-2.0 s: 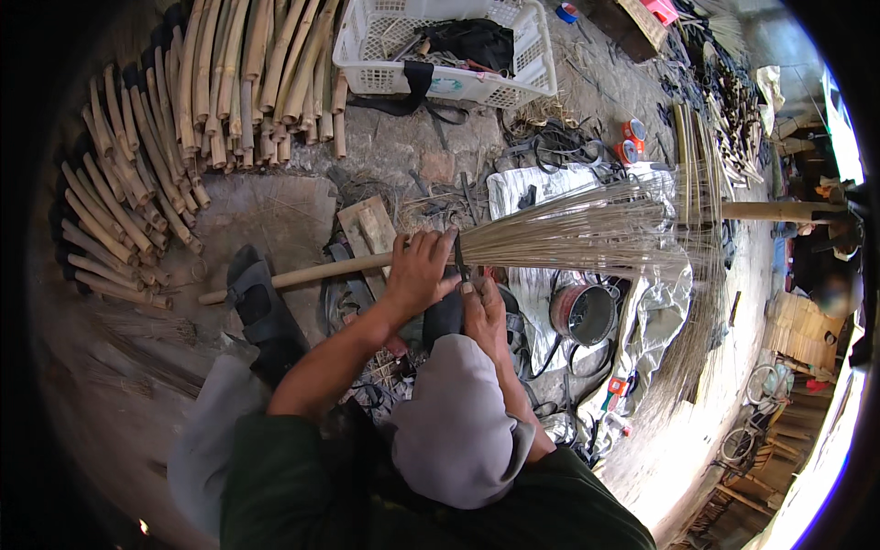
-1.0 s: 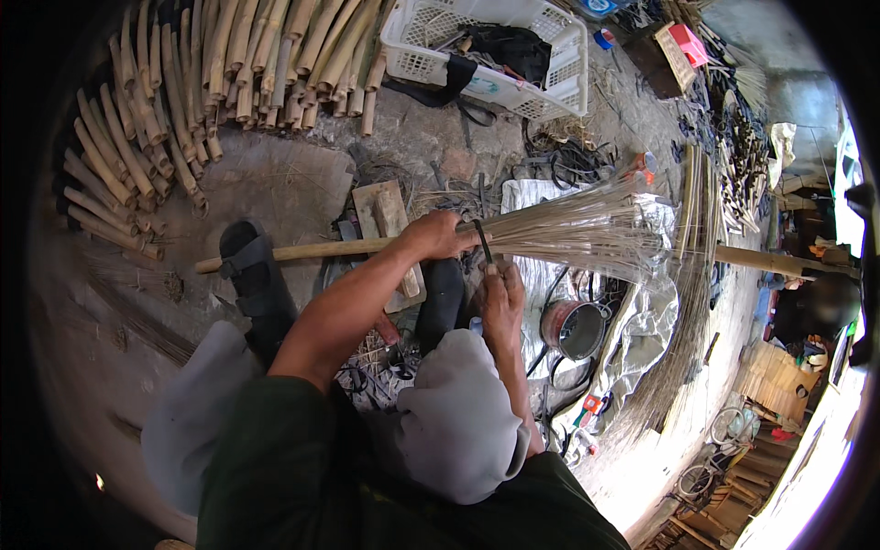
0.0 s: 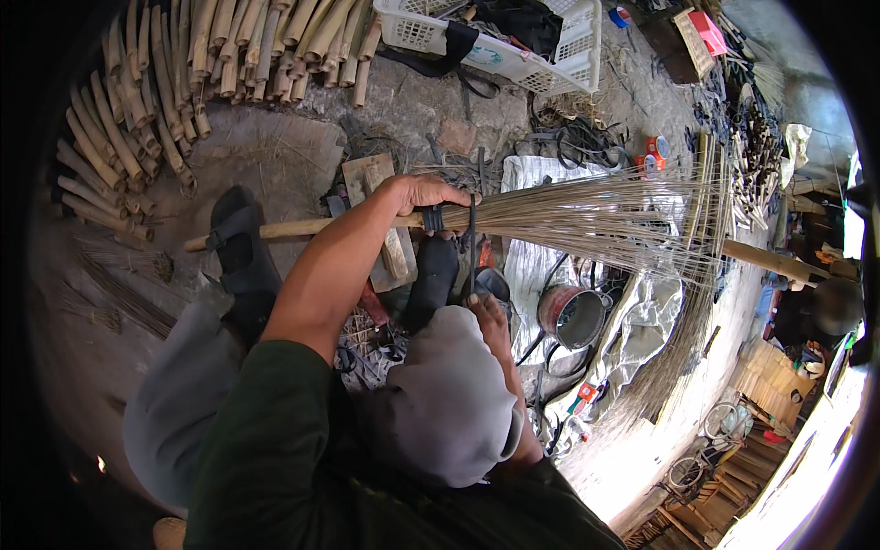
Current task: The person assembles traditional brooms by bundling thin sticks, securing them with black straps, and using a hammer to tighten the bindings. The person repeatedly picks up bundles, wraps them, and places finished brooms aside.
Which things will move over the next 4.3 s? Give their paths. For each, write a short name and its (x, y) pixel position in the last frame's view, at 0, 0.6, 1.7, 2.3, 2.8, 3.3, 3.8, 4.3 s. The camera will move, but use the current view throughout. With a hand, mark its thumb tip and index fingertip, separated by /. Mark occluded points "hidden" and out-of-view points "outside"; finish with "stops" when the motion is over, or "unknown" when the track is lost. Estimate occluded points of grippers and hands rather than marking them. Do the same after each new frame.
stick broom with bamboo handle: (481, 216) (478, 220) (489, 222) (478, 216) (471, 215) stops
thin black rubber strip: (473, 234) (474, 226) (477, 225) (466, 222) (459, 216) (458, 216) (444, 225) (455, 209)
left hand: (474, 204)/(467, 223) (480, 213)/(465, 228) (466, 239)/(461, 217) (460, 234)/(450, 214) (461, 233)/(452, 211) (462, 233)/(453, 212) (450, 227)/(432, 206) (466, 228)/(446, 213)
right hand: (473, 299)/(470, 310) (469, 213)/(459, 209) (485, 251)/(484, 251) (457, 252)/(472, 249) (453, 246)/(472, 240) (451, 248)/(468, 239) (457, 246)/(457, 245) (469, 236)/(447, 229)

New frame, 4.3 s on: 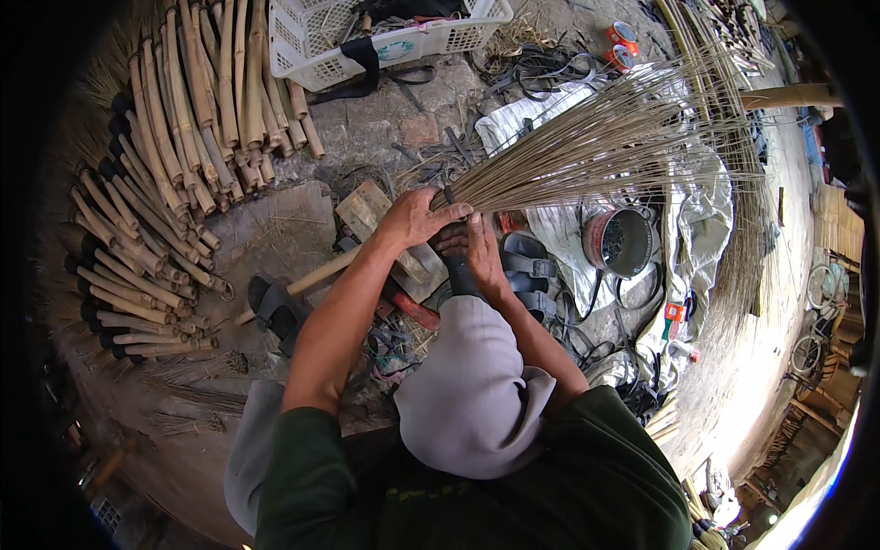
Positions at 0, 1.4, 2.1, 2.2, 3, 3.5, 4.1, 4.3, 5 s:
stick broom with bamboo handle: (461, 192) outside (59, 219) (69, 208) (163, 214) (166, 281) (133, 379) (197, 357) (218, 340)
thin black rubber strip: (450, 197) (288, 26) (213, 133) (203, 155) (178, 223) (172, 285) hidden hidden hidden
left hand: (465, 209)/(446, 203) (392, 34)/(318, 30) unknown

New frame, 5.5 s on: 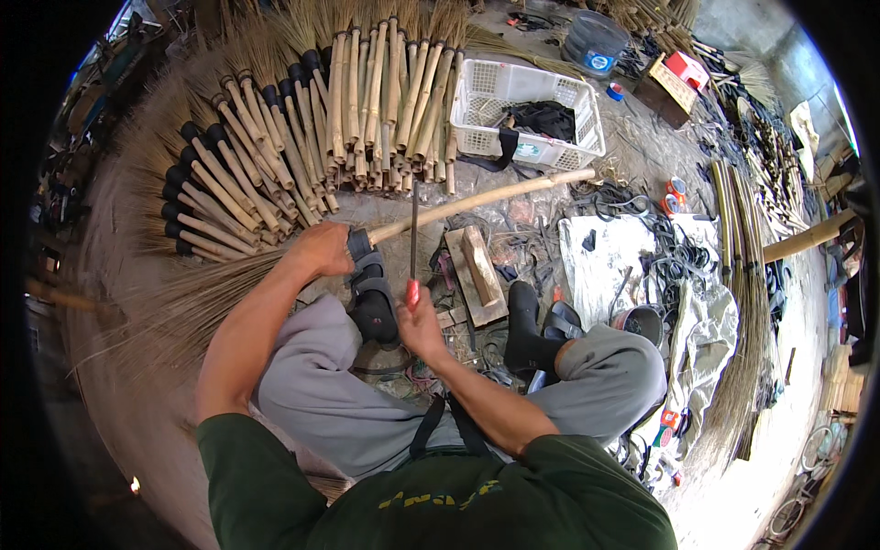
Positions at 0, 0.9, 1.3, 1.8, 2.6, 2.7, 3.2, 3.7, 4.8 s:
stick broom with bamboo handle: (327, 253) (338, 253) (324, 265) (293, 154) (362, 194) (356, 198) (453, 66) (628, 69) (518, 126)
thin black rubber strip: hidden hidden hidden (295, 155) (364, 199) (357, 202) (453, 69) (627, 68) (517, 127)
red-handled knife: (414, 272) (409, 292) (447, 335) stops
left hand: (345, 267)/(338, 246) (354, 269)/(362, 230) (344, 283)/(353, 249) (275, 187)/(243, 156) (346, 157)/(357, 161) (348, 156)/(349, 166) (427, 266)/(424, 242) (419, 206)/(408, 204) (425, 222)/(408, 223)
right hand: (396, 309)/(408, 299) (410, 324)/(413, 310) (448, 303)/(466, 281) (409, 254)/(424, 252) (412, 325)/(424, 334) (408, 327)/(420, 336) (436, 246)/(441, 258) (657, 76)/(640, 62) (528, 468)/(527, 465)

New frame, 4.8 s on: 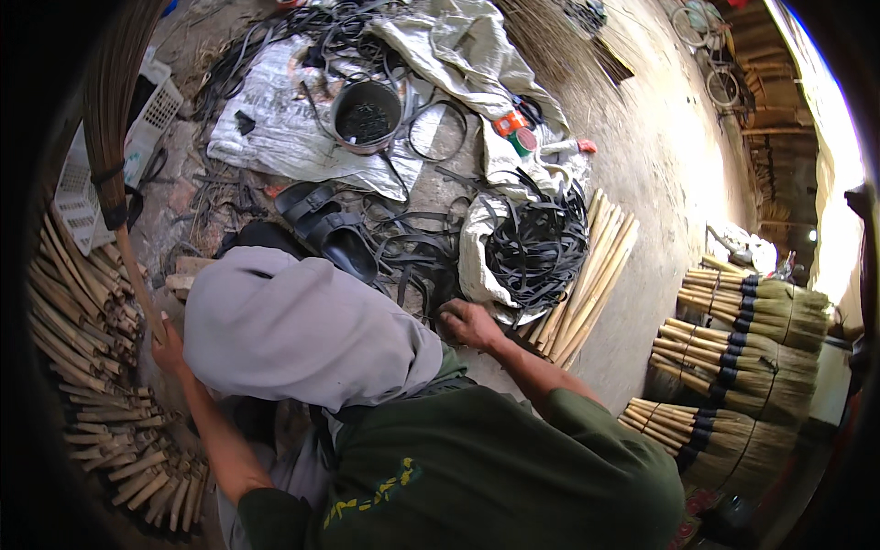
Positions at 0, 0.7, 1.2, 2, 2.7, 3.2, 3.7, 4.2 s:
stick broom with bamboo handle: (107, 172) (108, 164) (90, 216) (127, 195) (163, 136) (213, 152) (213, 160) (221, 154)
thin black rubber strip: (107, 175) (109, 171) hidden hidden (163, 136) (213, 154) (212, 162) hidden
left hand: (162, 315)/(165, 327) (163, 316)/(168, 320) (156, 318)/(159, 338) (150, 301)/(151, 314) (164, 299)/(164, 315) (214, 316)/(210, 328) (224, 317)/(220, 327) (229, 319)/(224, 326)
right hand: (446, 316)/(445, 311) (473, 280)/(478, 269) (507, 129)/(509, 125) (524, 114)/(520, 124) (507, 122)/(509, 126) (574, 95)/(587, 104) (457, 199)/(459, 195) (146, 181)/(155, 177)

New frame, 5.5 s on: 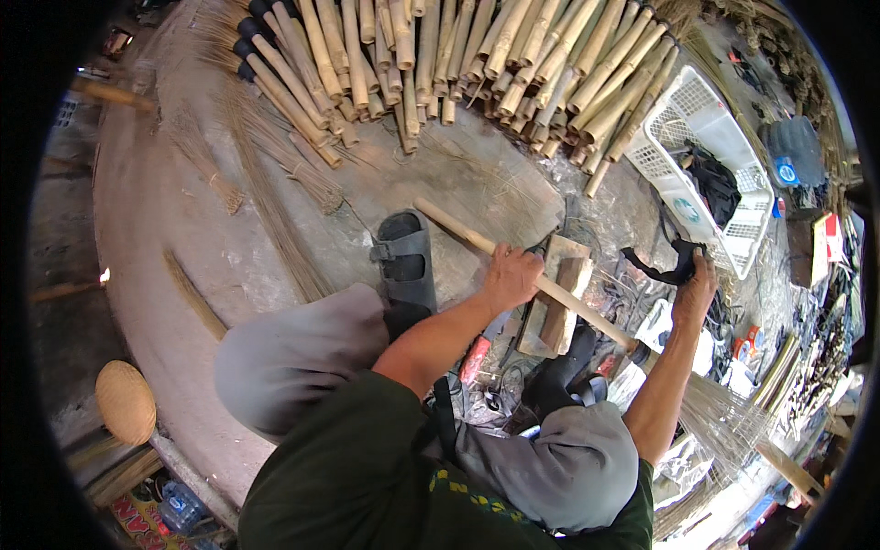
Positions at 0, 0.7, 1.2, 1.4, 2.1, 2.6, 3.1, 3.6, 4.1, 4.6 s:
stick broom with bamboo handle: (663, 370) (675, 343) stops
wide black strap: (670, 271) (677, 349) (617, 360) (668, 341) (643, 360) (659, 375) (656, 375) (609, 349) (637, 364) (698, 360)
left hand: (534, 283)/(534, 270) (632, 303)/(623, 309) (610, 315)/(604, 291) (624, 332)/(624, 316) (670, 348)/(668, 338) (681, 347)/(672, 347) (674, 367)/(669, 361) (629, 310)/(619, 313) (647, 344)/(634, 346) (740, 321)/(727, 313)
right hand: (699, 251)/(693, 242) (693, 342)/(687, 327) (654, 392)/(658, 384) (637, 389)/(647, 374) (664, 361)/(651, 355) (682, 377)/(667, 366) (672, 371)/(664, 370) (613, 364)/(605, 362) (647, 363)/(641, 359) (704, 360)/(692, 364)

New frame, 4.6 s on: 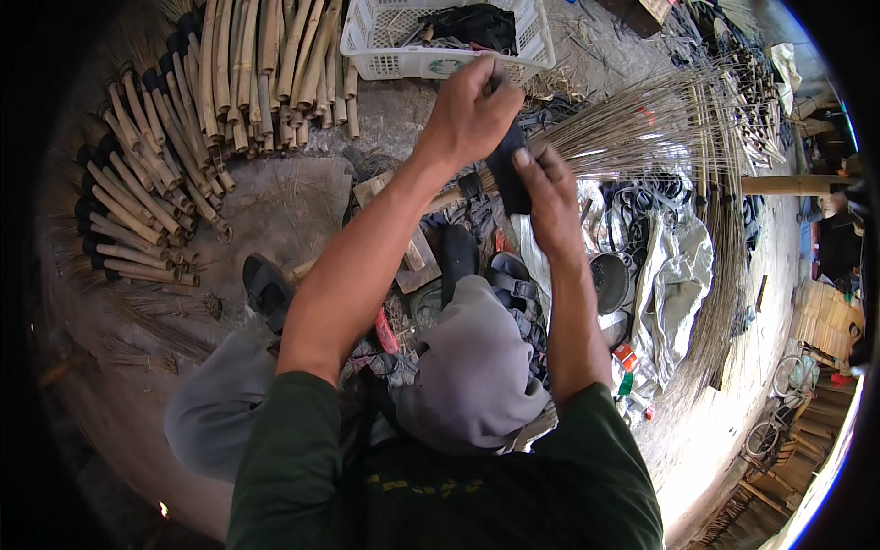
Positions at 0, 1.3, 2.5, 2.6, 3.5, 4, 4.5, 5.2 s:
stick broom with bamboo handle: (520, 169) (502, 180) (498, 186) (497, 187) (505, 199) stops
wide black strap: (509, 165) (488, 192) (487, 194) (486, 196) (497, 207) (498, 210) (505, 216) (505, 217)
left hand: (510, 93)/(495, 102) (497, 155)/(493, 164) (489, 166)/(493, 195) (491, 171)/(495, 200) (505, 173)/(497, 185) (491, 216)/(486, 189) stops
right hand: (517, 159)/(515, 174) (507, 202)/(502, 200) (502, 204)/(495, 196) (502, 208)/(495, 198) (505, 220)/(508, 225) (511, 215)/(504, 227) (526, 214)/(512, 222) (523, 220)/(512, 227)

